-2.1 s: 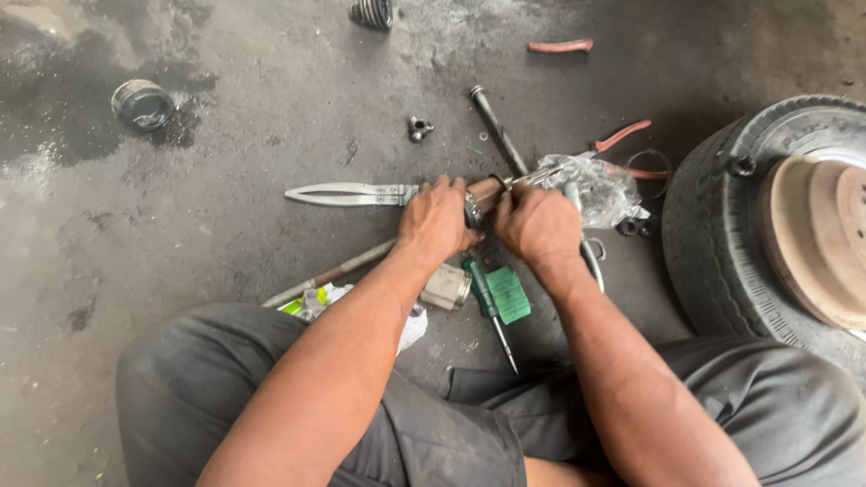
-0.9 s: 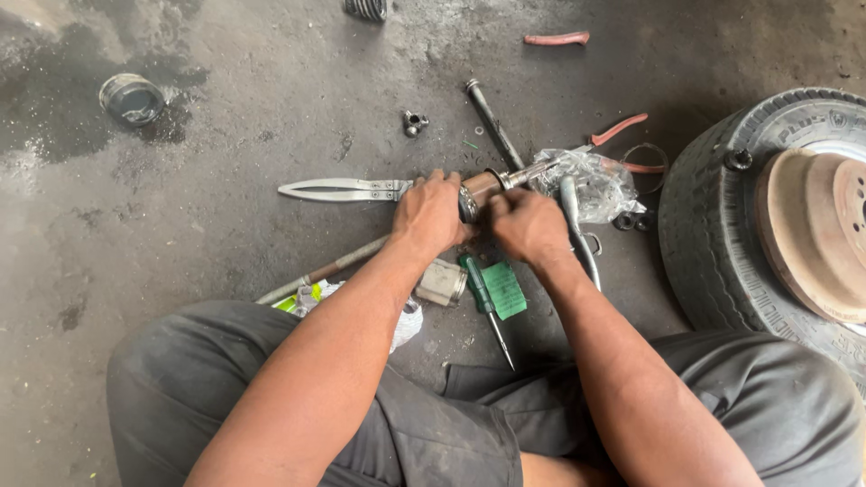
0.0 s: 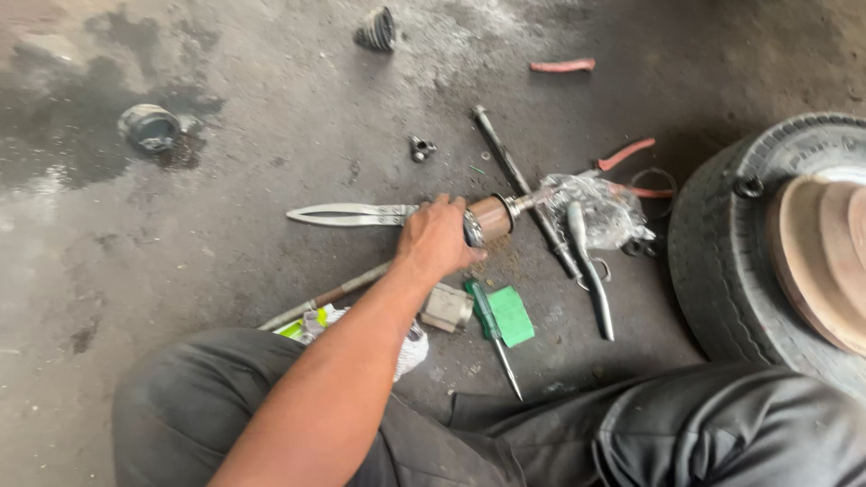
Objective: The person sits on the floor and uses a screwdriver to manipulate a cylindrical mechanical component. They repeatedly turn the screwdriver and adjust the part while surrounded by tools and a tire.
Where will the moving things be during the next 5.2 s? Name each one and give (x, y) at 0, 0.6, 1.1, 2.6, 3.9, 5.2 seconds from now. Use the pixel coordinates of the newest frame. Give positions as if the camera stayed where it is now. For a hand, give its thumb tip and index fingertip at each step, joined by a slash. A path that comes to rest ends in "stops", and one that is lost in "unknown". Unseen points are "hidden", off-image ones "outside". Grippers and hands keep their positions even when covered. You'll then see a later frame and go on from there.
right hand: (715, 249)/(728, 242) (733, 308)/(747, 294) (730, 246)/(748, 224) (509, 217)/(513, 213) (513, 207)/(516, 201) (504, 211)/(510, 207)

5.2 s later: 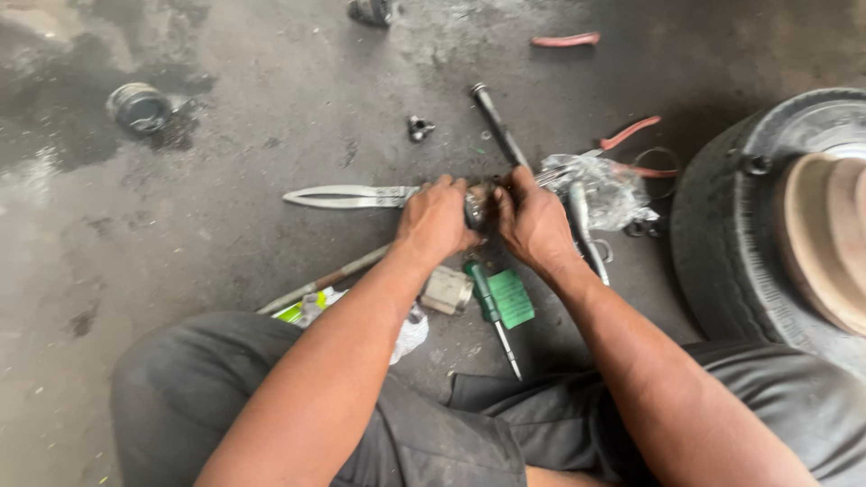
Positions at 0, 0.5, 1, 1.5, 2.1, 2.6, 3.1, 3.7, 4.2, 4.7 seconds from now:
right hand: (500, 189)/(506, 185) (489, 207)/(494, 190) (494, 209)/(498, 194) (495, 203)/(499, 194) (489, 212)/(495, 201) (512, 195)/(515, 184) (491, 211)/(489, 193) (499, 209)/(504, 197) (510, 201)/(515, 191) (484, 205)/(491, 199)

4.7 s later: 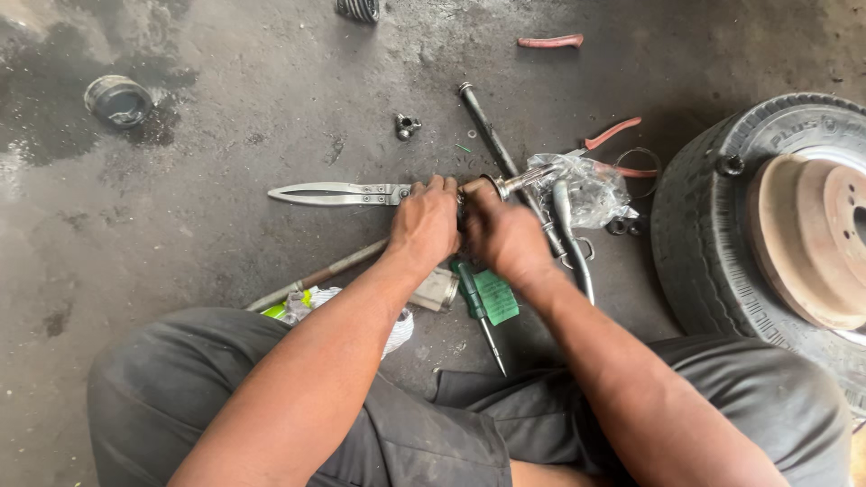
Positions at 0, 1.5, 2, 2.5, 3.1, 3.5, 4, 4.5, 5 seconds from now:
small dark piece of sandpaper: hidden hidden hidden (505, 196) hidden hidden hidden (487, 198) (517, 184)
right hand: (472, 207)/(479, 201) (483, 214)/(488, 204) (498, 199)/(503, 196) (496, 202)/(502, 199) (492, 212)/(496, 210) (497, 213)/(498, 205) (498, 214)/(500, 208) (486, 210)/(488, 216) (520, 195)/(523, 184)

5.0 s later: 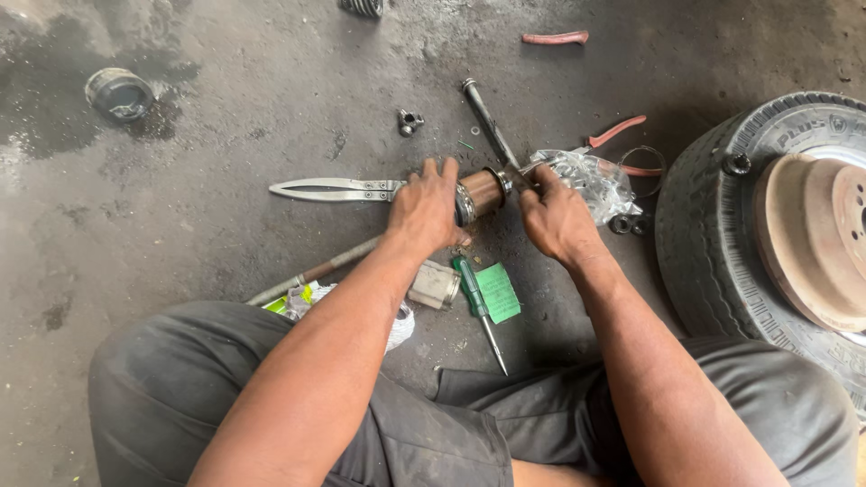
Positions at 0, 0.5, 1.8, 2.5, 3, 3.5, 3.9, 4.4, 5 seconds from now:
small dark piece of sandpaper: (524, 180) hidden hidden hidden hidden (506, 186) (503, 185) stops
left hand: (464, 244)/(442, 173) (472, 218)/(443, 175) (462, 238)/(447, 183) stops
right hand: (527, 191)/(530, 180) (506, 191)/(511, 194) (502, 191)/(510, 195) (488, 201)/(495, 206) (483, 206)/(494, 210) (515, 187)/(518, 194) (503, 200)/(506, 203) stops

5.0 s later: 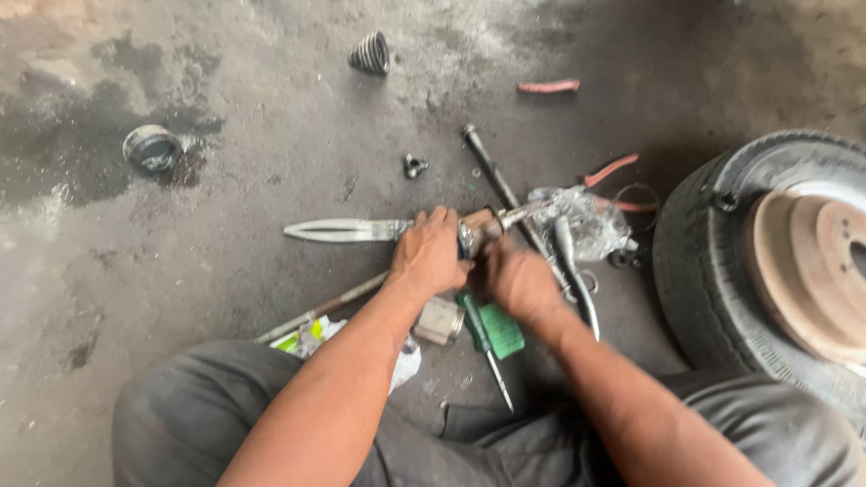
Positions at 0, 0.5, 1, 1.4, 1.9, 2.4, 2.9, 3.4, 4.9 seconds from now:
left hand: (467, 273)/(448, 228) (467, 279)/(446, 224) (461, 265)/(458, 210) (466, 272)/(446, 212) (475, 268)/(450, 214) (473, 266)/(449, 211) (470, 264)/(449, 208) (470, 265)/(451, 207) (469, 265)/(449, 216)
right hand: (497, 242)/(504, 246) (500, 242)/(506, 245) (515, 242)/(518, 239) (511, 243)/(515, 244) (515, 234)/(517, 232) (510, 232)/(511, 230) (496, 238)/(496, 238) (500, 237)/(504, 236) (500, 239)/(503, 241)

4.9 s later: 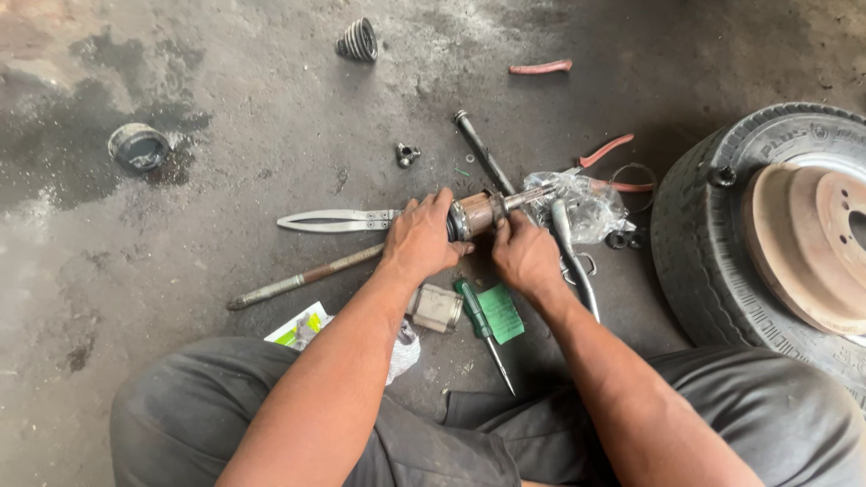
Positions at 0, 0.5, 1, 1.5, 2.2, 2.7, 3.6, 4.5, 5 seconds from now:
right hand: (495, 224)/(499, 227) (493, 230)/(495, 232) (495, 224)/(501, 230) (484, 234)/(490, 230) (490, 236)/(494, 231) (488, 231)/(491, 225) (509, 210)/(515, 216) (486, 222)/(491, 219) (488, 224)/(492, 219)

